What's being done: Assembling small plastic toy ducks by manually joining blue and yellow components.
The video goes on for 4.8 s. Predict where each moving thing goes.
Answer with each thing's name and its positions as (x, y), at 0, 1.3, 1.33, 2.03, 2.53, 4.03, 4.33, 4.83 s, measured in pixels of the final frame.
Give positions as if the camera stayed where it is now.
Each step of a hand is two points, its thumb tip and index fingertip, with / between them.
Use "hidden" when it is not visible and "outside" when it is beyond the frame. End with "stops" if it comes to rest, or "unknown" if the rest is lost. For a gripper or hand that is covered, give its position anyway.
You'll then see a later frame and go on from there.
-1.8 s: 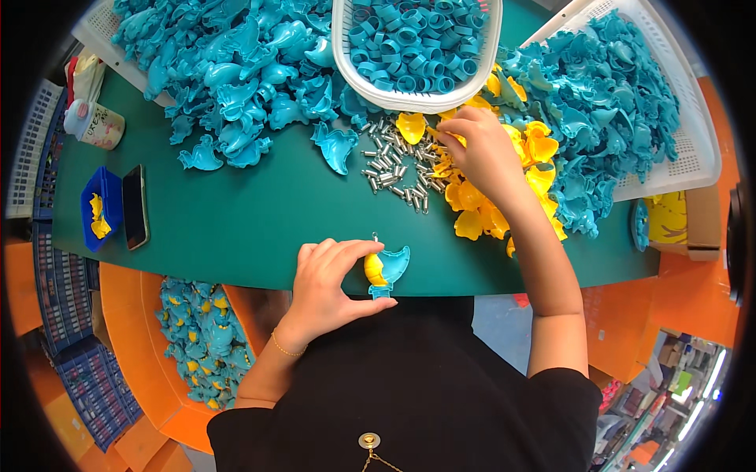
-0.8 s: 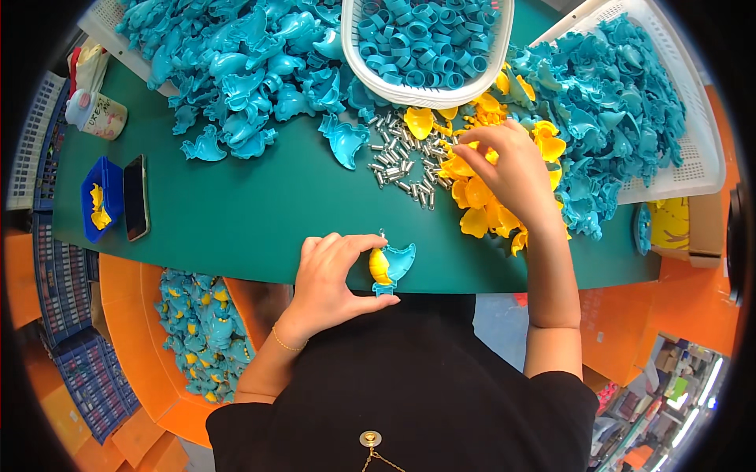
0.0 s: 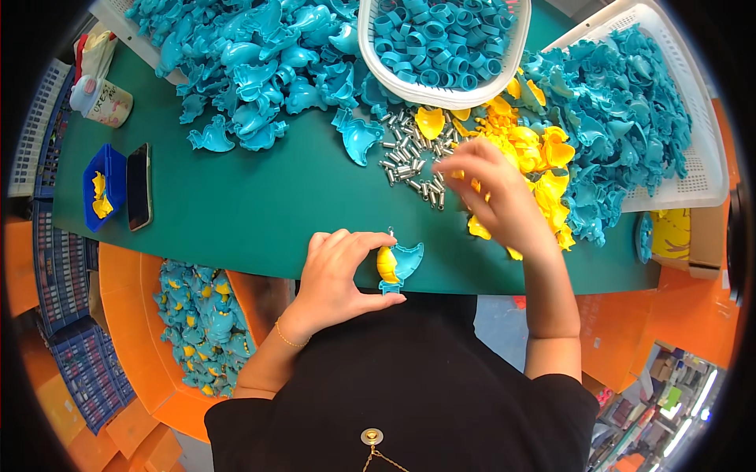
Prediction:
blue toy cover half-shell: hidden hidden hidden (538, 99) (520, 165) (403, 259) stops
left hand: (398, 298)/(390, 243) (396, 296)/(396, 238) (395, 296)/(394, 239) (399, 293)/(392, 233) (398, 290)/(393, 232) (389, 285)/(391, 224) (389, 285)/(390, 224) (399, 284)/(387, 221)
right hand: (452, 184)/(436, 167) (444, 248)/(431, 229) (457, 229)/(450, 211) (531, 103)/(537, 98) (528, 171)/(523, 175) (407, 297)/(405, 247) (408, 296)/(404, 246) (401, 289)/(396, 241)

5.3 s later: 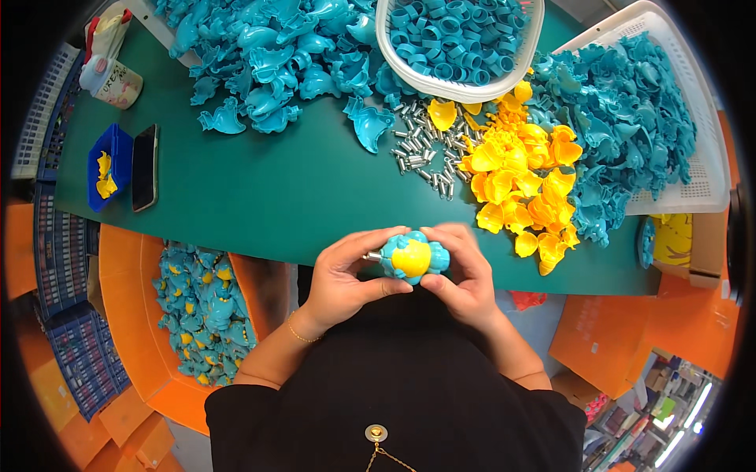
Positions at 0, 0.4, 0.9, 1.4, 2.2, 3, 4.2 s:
blue toy half-shell with yellow belly and metal pin: (412, 258) (410, 254) (418, 258) (363, 245) (354, 236) (288, 273) hidden
small yellow ridged strip: hidden (406, 252) (391, 260) hidden hidden hidden hidden
blue toy cover half-shell: (417, 270) (413, 259) (421, 271) (365, 256) (354, 249) (289, 286) hidden
blue plastic ring: hidden hidden hidden hidden (402, 221) (314, 270) hidden
blue toy half-shell: (369, 123) (369, 123) (369, 123) (369, 123) (369, 123) (369, 123) (394, 256)
left hand: (406, 287)/(401, 226) (402, 266)/(405, 236) (396, 281)/(390, 240) (379, 262)/(377, 219) (375, 256)/(363, 205) (302, 288)/(287, 250) (375, 278)/(379, 268)
right hand: (417, 283)/(425, 226) (414, 272)/(410, 237) (439, 256)/(427, 255) (459, 141)/(461, 138) (406, 239)/(394, 211) (417, 236)/(419, 225) (419, 234)/(413, 225)

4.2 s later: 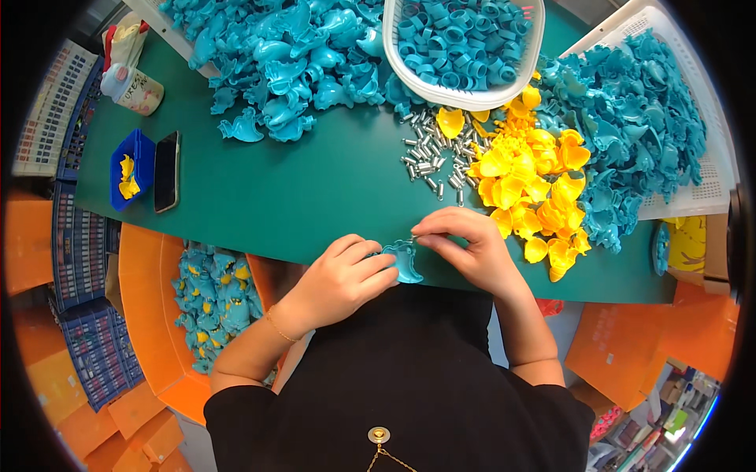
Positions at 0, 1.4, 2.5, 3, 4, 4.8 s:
small metal pin: (415, 237) (395, 227) (396, 225) (396, 224) (398, 224) hidden
small yellow ridged strip: hidden hidden (455, 201) (451, 257) (415, 239) (410, 240)
left hand: (386, 282)/(388, 273) (406, 291)/(407, 231) stops
right hand: (427, 240)/(421, 230) (442, 220)/(439, 209) (458, 205)/(457, 190) (473, 257)/(451, 242) (422, 253)/(426, 243) (428, 256)/(419, 243)

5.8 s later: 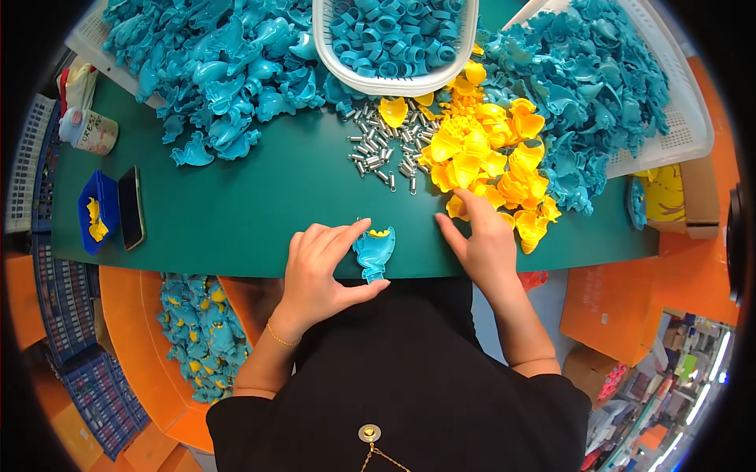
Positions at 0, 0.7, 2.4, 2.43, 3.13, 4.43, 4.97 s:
yellow curved belly piece: (457, 208) (371, 250) (367, 255) (366, 255) (367, 255) (364, 254) (360, 252)
blue toy cover half-shell: hidden hidden hidden hidden hidden (555, 102) (418, 238)
right hand: (445, 219)/(457, 192) (390, 263)/(379, 240) (445, 110)/(444, 104) (446, 110)/(444, 103) (454, 109)/(453, 106) (543, 95)/(550, 88) (418, 224)/(408, 214)

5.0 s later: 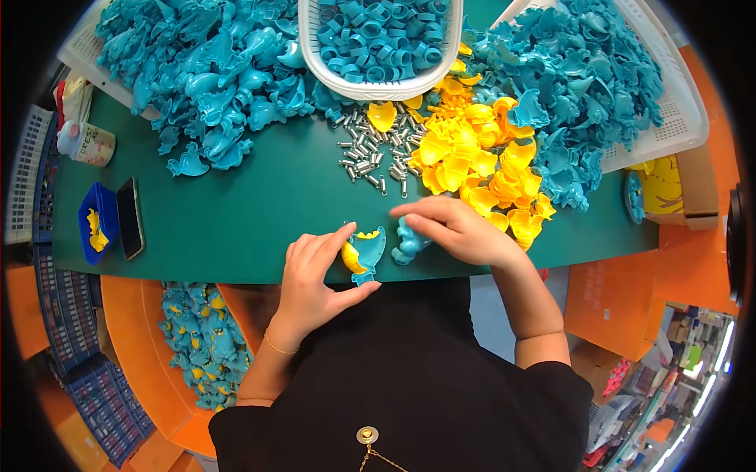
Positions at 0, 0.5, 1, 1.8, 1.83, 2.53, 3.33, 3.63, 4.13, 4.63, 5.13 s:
blue toy half-shell: (367, 254) (370, 254) (367, 259) (387, 249) (386, 254) (372, 256) (349, 266) (329, 251) (324, 250) (320, 251) (326, 269)
small metal pin: (346, 223) hidden hidden (353, 238) (350, 246) (392, 254) (316, 270) (296, 257) (288, 257) (286, 257) (291, 272)
small yellow ridged strip: (367, 235) (371, 234) hidden hidden hidden (371, 257) hidden hidden hidden hidden hidden
yellow curved belly piece: (352, 257) (357, 256) (361, 256) (387, 249) (385, 256) (366, 259) (346, 263) (325, 248) (319, 249) (315, 249) (323, 266)
blue toy cover half-shell: (410, 241) (397, 255) (376, 258) (396, 238) (394, 244) (375, 262) (347, 277) (328, 262) (325, 264) (319, 264) (327, 282)
blue plastic ring: hidden hidden hidden hidden hidden hidden hidden hidden (366, 232) (362, 255) (357, 265)
left hand: (372, 285)/(354, 225) (373, 284)/(358, 223) (370, 283)/(356, 219) (389, 289)/(364, 223) (385, 291)/(368, 228) (375, 271)/(368, 246) (369, 276)/(355, 249) (336, 258)/(345, 231) (346, 265)/(333, 225) (342, 268)/(334, 230) (352, 287)/(343, 250)
right hand: (409, 227)/(400, 217) (402, 292)/(401, 234) (382, 293)/(372, 240) (382, 279)/(392, 220) (384, 283)/(391, 222) (381, 265)/(374, 243) (374, 284)/(366, 250) (397, 85)/(388, 80) (375, 246)/(363, 217) (367, 276)/(358, 243) (367, 285)/(354, 261)

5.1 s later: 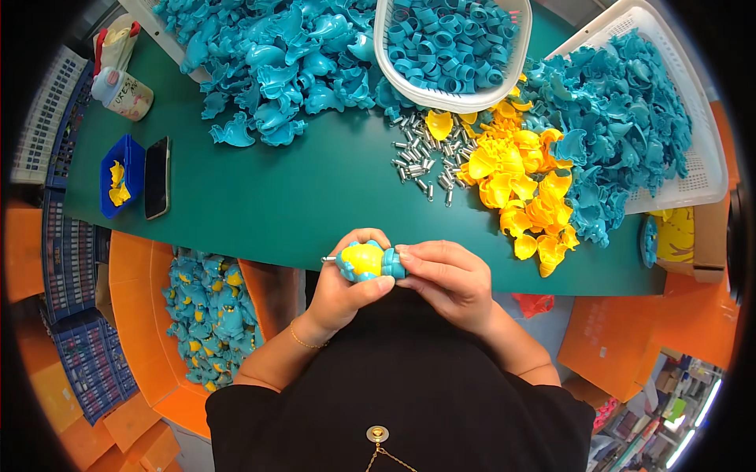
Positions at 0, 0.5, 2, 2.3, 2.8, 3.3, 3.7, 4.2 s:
blue toy half-shell: (365, 262) (224, 299) hidden hidden hidden hidden hidden hidden
small metal pin: (328, 260) (211, 301) hidden hidden hidden hidden hidden hidden
yellow curved belly piece: (363, 258) (225, 293) hidden hidden hidden hidden hidden hidden
blue toy cover half-shell: (364, 275) (222, 308) hidden hidden hidden hidden hidden hidden
small metal pin: hidden hidden (442, 233) (416, 246) (414, 241) (406, 238) (411, 232) (404, 229)
left hand: (389, 284)/(383, 246) (241, 308)/(220, 282) (404, 263)/(398, 238) (406, 272)/(402, 230) (409, 296)/(402, 236) (409, 295)/(399, 235) (412, 295)/(416, 241) (415, 291)/(408, 239)
right hand: (402, 284)/(398, 258) (446, 197)/(457, 189) (439, 241)/(441, 223) (422, 250)/(423, 241) (424, 239)/(418, 236) (413, 237)/(409, 231) (449, 193)/(448, 184) (498, 125)/(498, 119)

